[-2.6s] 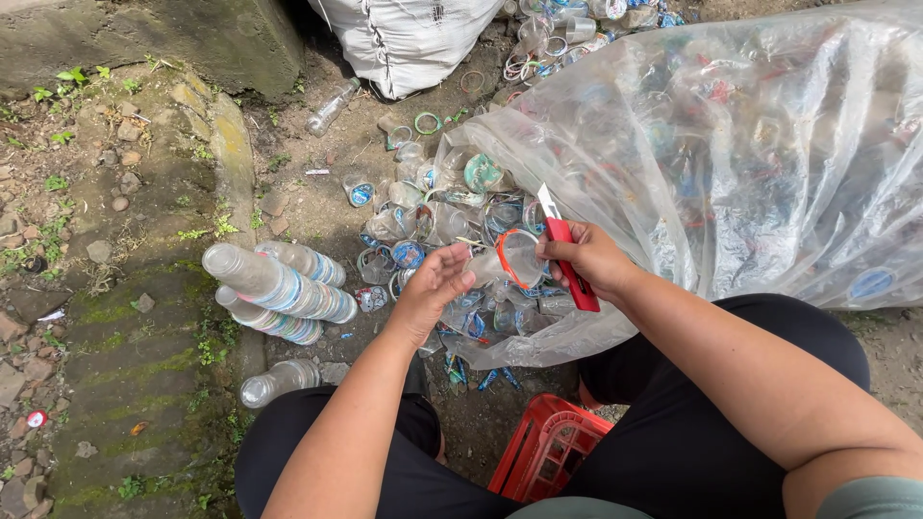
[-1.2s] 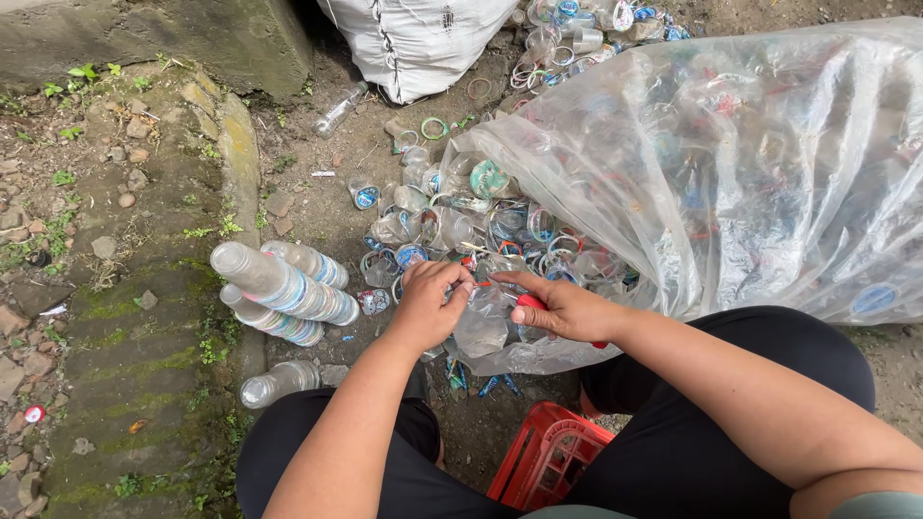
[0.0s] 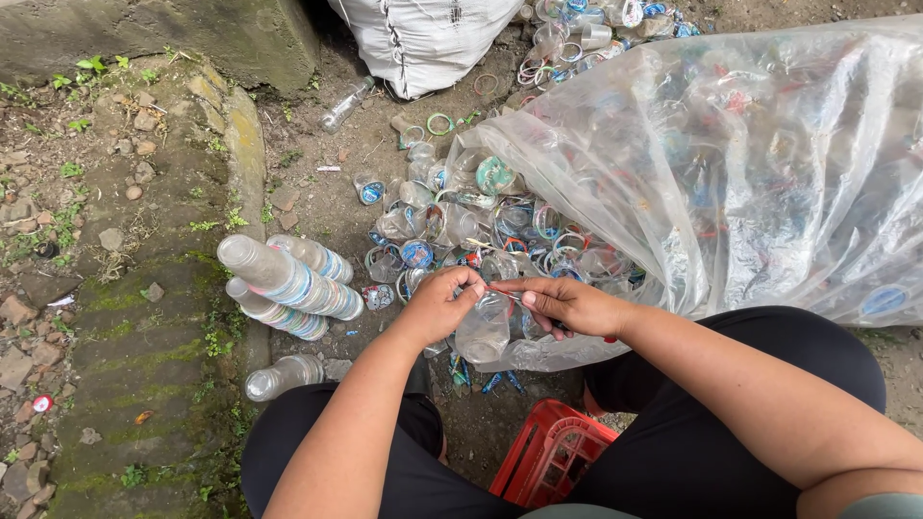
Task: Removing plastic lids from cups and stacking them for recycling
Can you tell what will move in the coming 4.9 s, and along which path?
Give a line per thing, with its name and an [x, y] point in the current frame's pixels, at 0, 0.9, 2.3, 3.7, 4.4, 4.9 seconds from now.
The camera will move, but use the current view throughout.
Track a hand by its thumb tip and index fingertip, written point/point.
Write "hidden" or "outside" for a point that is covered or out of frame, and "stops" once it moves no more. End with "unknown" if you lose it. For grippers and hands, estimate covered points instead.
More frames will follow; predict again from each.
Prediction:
red utility knife: [545, 310] [529, 294] [562, 300] [551, 314] stops
clear plastic cup with orange rim: [483, 324] [491, 314] [481, 297] [484, 326] stops
right hand: [530, 295]/[500, 288] [523, 287]/[498, 275] [532, 297]/[504, 265] [533, 296]/[501, 287] stops

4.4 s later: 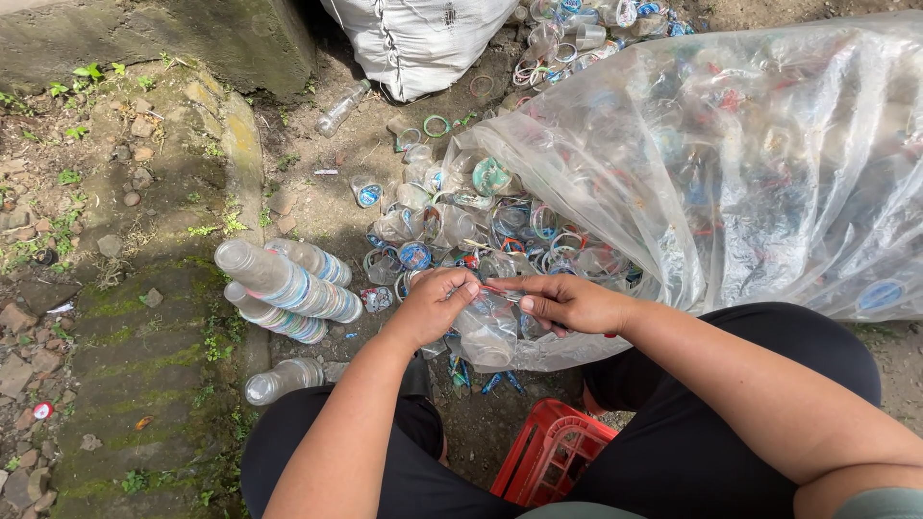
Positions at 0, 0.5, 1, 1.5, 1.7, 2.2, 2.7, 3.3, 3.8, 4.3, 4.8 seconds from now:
red utility knife: [548, 308] [551, 315] [554, 317] [548, 313] [529, 299] [558, 303] [555, 304] [545, 297] [582, 284] [571, 286] [575, 299]
clear plastic cup with orange rim: [486, 327] [486, 328] [483, 324] [484, 320] [487, 314] [491, 308] [491, 310] [488, 308] [493, 295] [491, 273] [494, 307]
left hand: [473, 284]/[470, 302] [474, 282]/[475, 298] [477, 285]/[478, 292] [477, 280]/[478, 288] [475, 277]/[477, 282] [471, 273]/[476, 279] [462, 277]/[474, 286] [471, 279]/[479, 283] [486, 279]/[486, 281] [488, 278]/[491, 280] [469, 274]/[479, 278]
right hand: [528, 300]/[496, 284] [531, 293]/[499, 285] [529, 293]/[498, 287] [529, 292]/[499, 282] [524, 293]/[497, 278] [533, 276]/[508, 258] [531, 285]/[501, 264] [533, 284]/[503, 271] [553, 247]/[535, 232] [548, 254]/[520, 239] [549, 277]/[516, 262]

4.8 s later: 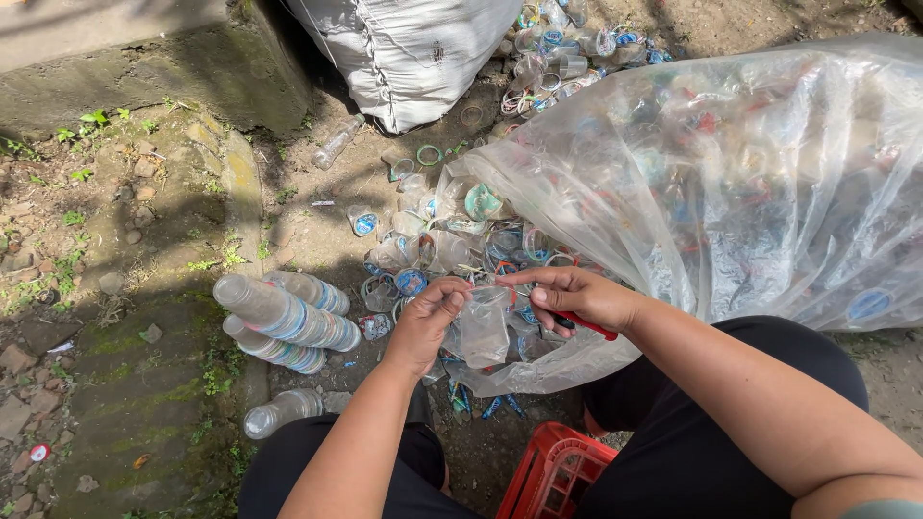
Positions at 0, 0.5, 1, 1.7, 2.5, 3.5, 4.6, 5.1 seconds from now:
red utility knife: [562, 314] [545, 318] [530, 308] [546, 299] [558, 279] [562, 271] stops
clear plastic cup with orange rim: [485, 324] [480, 334] [485, 323] [485, 328] [490, 276] [493, 273] [322, 242] [250, 272]
left hand: [459, 293]/[469, 297] [486, 306]/[480, 307] [492, 306]/[483, 309] [484, 305]/[482, 307] [487, 310]/[461, 275] [479, 296]/[460, 275] [304, 262]/[266, 253] [249, 264]/[215, 252]
right hand: [536, 294]/[504, 280] [529, 307]/[501, 300] [516, 297]/[498, 287] [520, 315]/[511, 298] [520, 276]/[524, 268] [526, 269]/[531, 268] [530, 279]/[533, 267] [535, 283]/[536, 270]

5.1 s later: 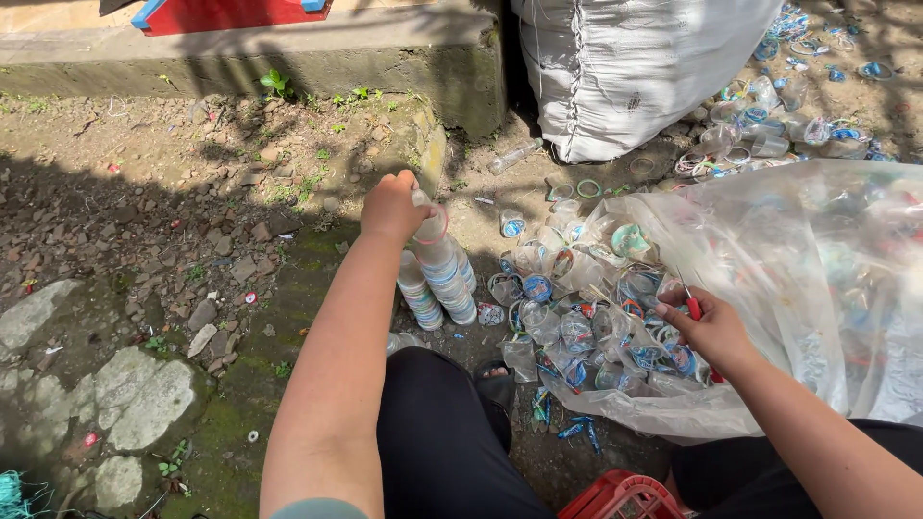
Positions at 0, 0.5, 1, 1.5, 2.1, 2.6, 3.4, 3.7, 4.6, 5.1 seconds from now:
red utility knife: [697, 316] [696, 316] [693, 319] [686, 323] [678, 322] [659, 344] [737, 327] [734, 338] [746, 291] [811, 229]
clear plastic cup with orange rim: [427, 218] [430, 225] [427, 221] [428, 231] [426, 246] [419, 233] [431, 232] stops
large translucent plastic bag of cups: [808, 291] [808, 291] [808, 291] [808, 291] [808, 291] [808, 291] [808, 291] outside outside outside
left hand: [431, 210]/[411, 193] [435, 216]/[418, 201] [449, 235]/[408, 195] [456, 247]/[406, 223] [455, 257]/[411, 239] [442, 256]/[390, 227] [669, 289]/[655, 254] [662, 293]/[656, 262] [671, 331]/[669, 302] [659, 333]/[658, 304]
right hand: [663, 310]/[667, 300] [659, 311]/[663, 304] [658, 315]/[661, 306] [652, 323]/[652, 319] [645, 317]/[645, 311] [637, 350]/[639, 342] [713, 328]/[714, 324] [725, 349]/[729, 351] [741, 310]/[735, 303] [810, 242]/[836, 214]

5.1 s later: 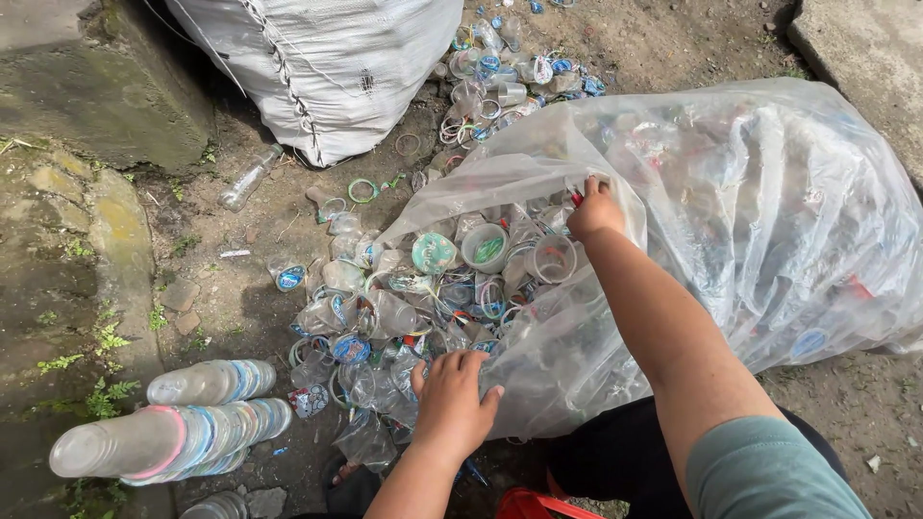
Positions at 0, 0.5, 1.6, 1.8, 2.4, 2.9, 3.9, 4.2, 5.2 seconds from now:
red utility knife: [577, 200] [559, 227] [615, 266] [606, 267] [465, 284] [505, 297] [506, 375] [499, 371] [493, 380]
clear ribbed plastic cup: hidden hidden hidden hidden hidden [452, 299] [450, 369] [447, 373] [440, 406]
large translucent plastic bag of cups: [685, 231] [673, 238] [674, 242] [671, 231] [659, 243] stops
left hand: [495, 392]/[482, 358] [495, 391]/[483, 363] [472, 370]/[461, 343] [445, 365]/[434, 342] [412, 355]/[403, 338] [445, 369]/[401, 308] [449, 356]/[428, 332] [453, 362]/[425, 338] [437, 365]/[436, 364]
right hand: [580, 214]/[590, 181] [555, 241]/[564, 228] [586, 257]/[588, 259] [587, 273]/[589, 275] [468, 295]/[468, 279] [476, 291]/[475, 289] [492, 381]/[468, 331] [488, 373]/[464, 333] [487, 385]/[457, 358]

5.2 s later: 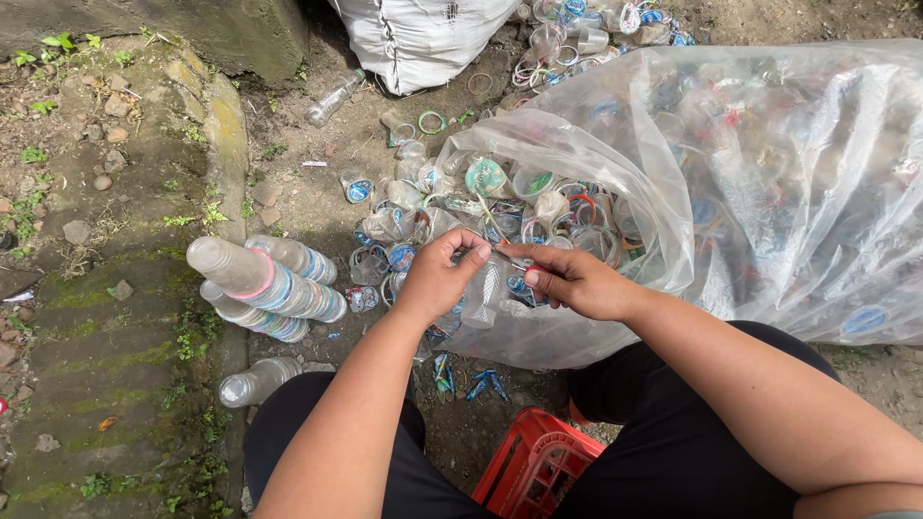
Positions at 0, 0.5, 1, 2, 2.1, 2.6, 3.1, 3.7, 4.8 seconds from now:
red utility knife: [537, 271] [527, 266] [591, 269] [569, 289] [565, 284] [540, 274] [588, 259] [579, 282] [578, 255]
clear ribbed plastic cup: [485, 290] [487, 282] [490, 279] [497, 275] [496, 275] [499, 285] [498, 277] [498, 276] [495, 284]
right hand: [530, 273]/[505, 250] [524, 271]/[502, 248] [557, 237]/[546, 216] [540, 259]/[514, 233] [542, 260]/[514, 237] [534, 267]/[510, 252] [565, 228]/[550, 213] [553, 255]/[524, 236] [555, 230]/[543, 219]

